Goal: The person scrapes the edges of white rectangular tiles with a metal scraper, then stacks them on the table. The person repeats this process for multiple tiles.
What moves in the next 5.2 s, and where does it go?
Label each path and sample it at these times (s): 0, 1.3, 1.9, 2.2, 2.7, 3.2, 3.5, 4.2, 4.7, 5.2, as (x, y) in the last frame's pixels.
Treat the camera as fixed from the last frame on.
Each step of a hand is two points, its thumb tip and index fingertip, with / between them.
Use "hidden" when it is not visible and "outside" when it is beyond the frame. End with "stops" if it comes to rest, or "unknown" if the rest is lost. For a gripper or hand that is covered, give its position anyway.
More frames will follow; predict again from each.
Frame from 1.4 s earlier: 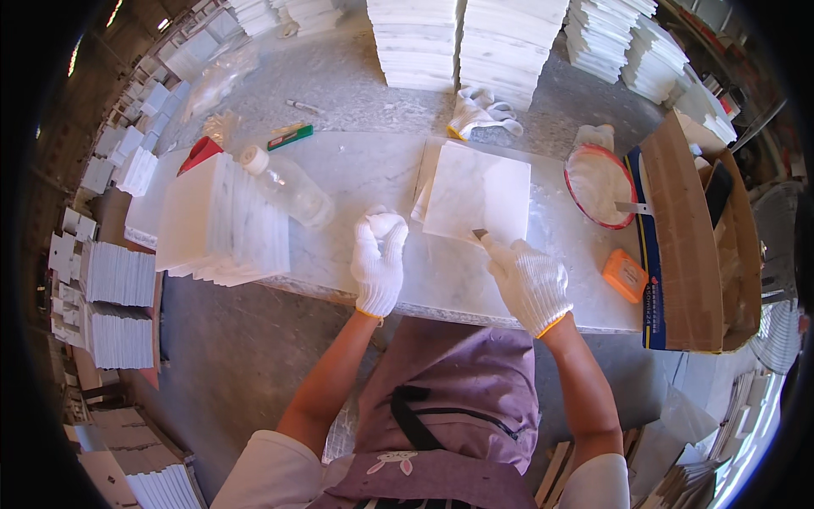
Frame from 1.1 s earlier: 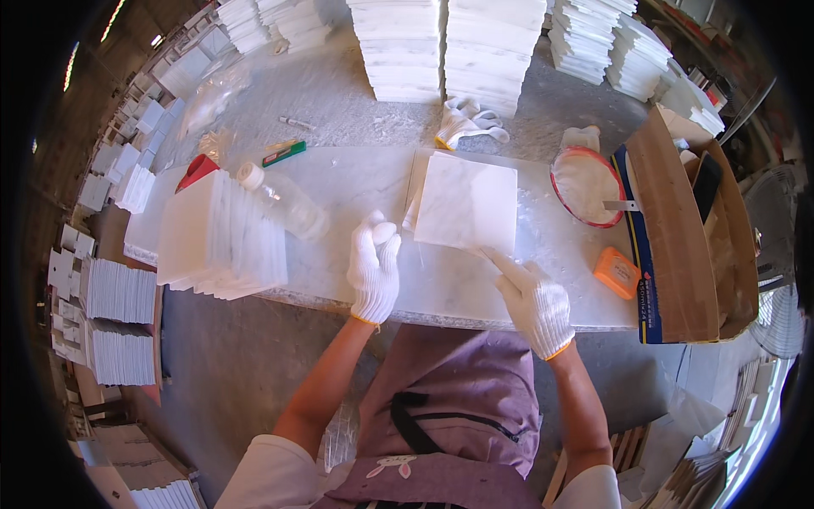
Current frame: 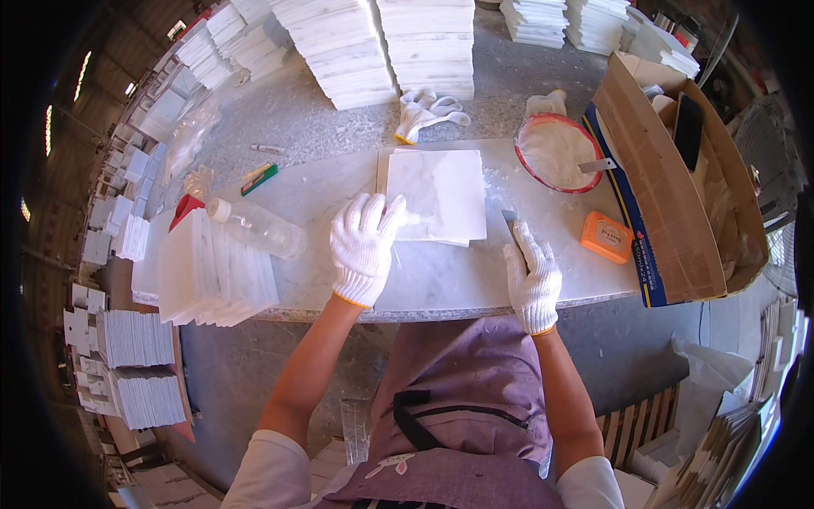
flat metal scraper blade: (513, 227) (456, 246) (444, 242) (446, 242) (443, 241) (490, 234) (516, 229) (508, 223) stops
small white squeeze bottle: (389, 214) (353, 229) (357, 228) (359, 228) (359, 226) (365, 226) (378, 234) (395, 235) stops
left hand: (387, 224)/(401, 200) (361, 235)/(341, 221) (364, 236)/(349, 219) (367, 236)/(349, 220) (366, 235)/(349, 219) (373, 234)/(357, 217) (383, 239)/(371, 217) (389, 244)/(396, 219) stops
right hand: (510, 249)/(517, 225) (471, 265)/(464, 239) (461, 259)/(441, 229) (462, 257)/(450, 233) (462, 257)/(450, 233) (501, 253)/(495, 230) (514, 245)/(518, 223) stops

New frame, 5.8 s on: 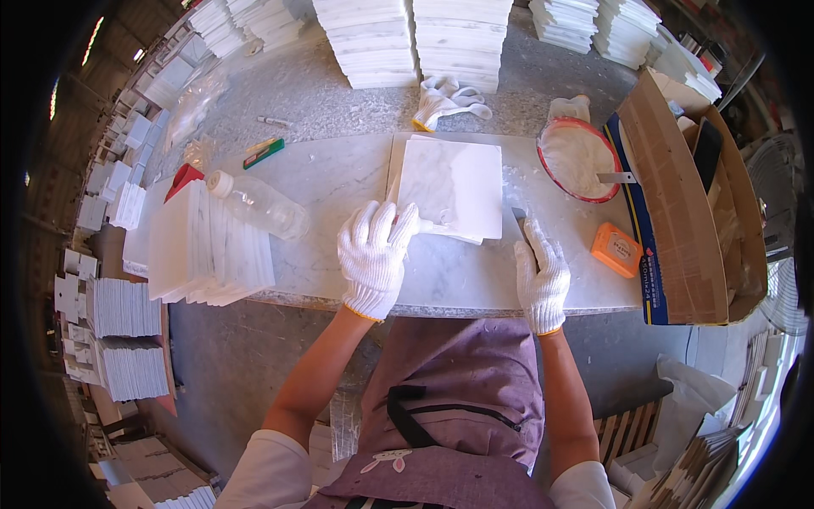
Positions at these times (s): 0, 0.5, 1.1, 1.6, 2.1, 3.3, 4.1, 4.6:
small white squeeze bottle: (408, 224) (377, 213) (339, 213) stops
left hand: (402, 234)/(411, 209) (377, 223)/(365, 199) (352, 216)/(332, 201) (351, 217)/(330, 200) (352, 218)/(330, 200) (353, 227)/(319, 202) (442, 258)/(423, 211) (457, 214)/(437, 178)

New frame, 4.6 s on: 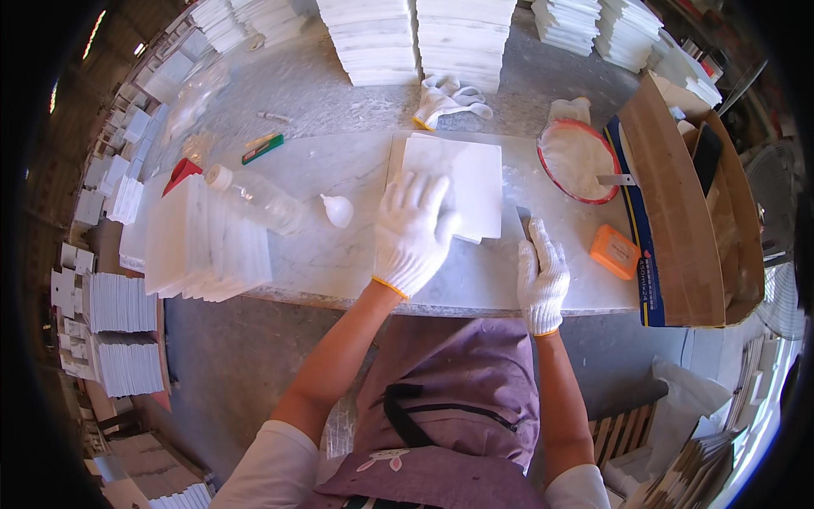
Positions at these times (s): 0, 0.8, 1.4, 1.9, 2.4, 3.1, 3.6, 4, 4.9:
flat metal scraper blade: (525, 224) (553, 233) (489, 211) (478, 214) (470, 211) (477, 212) (474, 208) (458, 206) (445, 226)
left hand: (456, 213)/(437, 176) (429, 236)/(425, 200) (426, 239)/(422, 217) (443, 159)/(443, 142) (446, 156)/(445, 140) (447, 147)/(443, 141) (446, 145)/(441, 146) stops
right hand: (528, 245)/(537, 222) (553, 253)/(545, 244) (499, 238)/(503, 215) (484, 240)/(491, 212) (475, 239)/(478, 209) (477, 236)/(478, 210) (491, 231)/(489, 210) (488, 225)/(480, 205) (476, 243)/(468, 220)

